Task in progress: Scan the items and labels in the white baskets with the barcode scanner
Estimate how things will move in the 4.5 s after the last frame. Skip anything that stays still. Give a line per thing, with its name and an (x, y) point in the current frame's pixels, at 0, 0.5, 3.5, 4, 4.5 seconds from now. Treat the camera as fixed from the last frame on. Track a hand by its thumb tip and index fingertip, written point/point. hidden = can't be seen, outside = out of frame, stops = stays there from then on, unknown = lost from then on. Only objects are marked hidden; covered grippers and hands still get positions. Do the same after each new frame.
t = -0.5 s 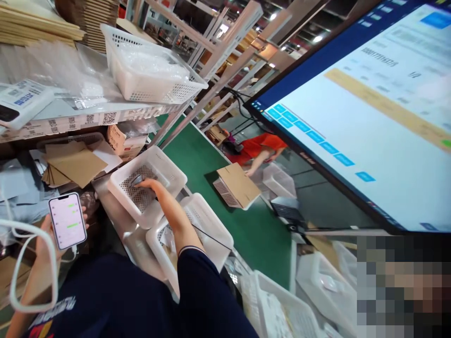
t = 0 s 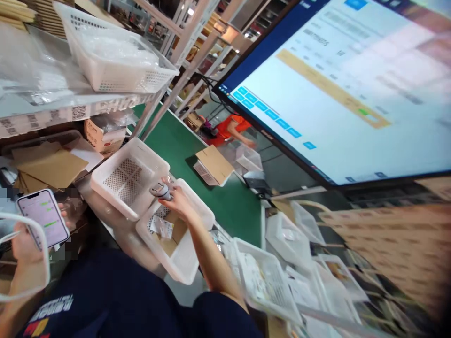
grey handheld barcode scanner: (161, 191) (164, 228) hidden (172, 231) hidden
smartphone with white cable: (43, 219) (56, 207) (65, 214) (72, 217) (71, 216)
left hand: (21, 212)/(42, 197) (38, 196)/(61, 184) (48, 204)/(66, 193) (60, 205)/(80, 197) (57, 203)/(78, 198)
right hand: (159, 200)/(162, 197) (165, 236)/(168, 236) unknown

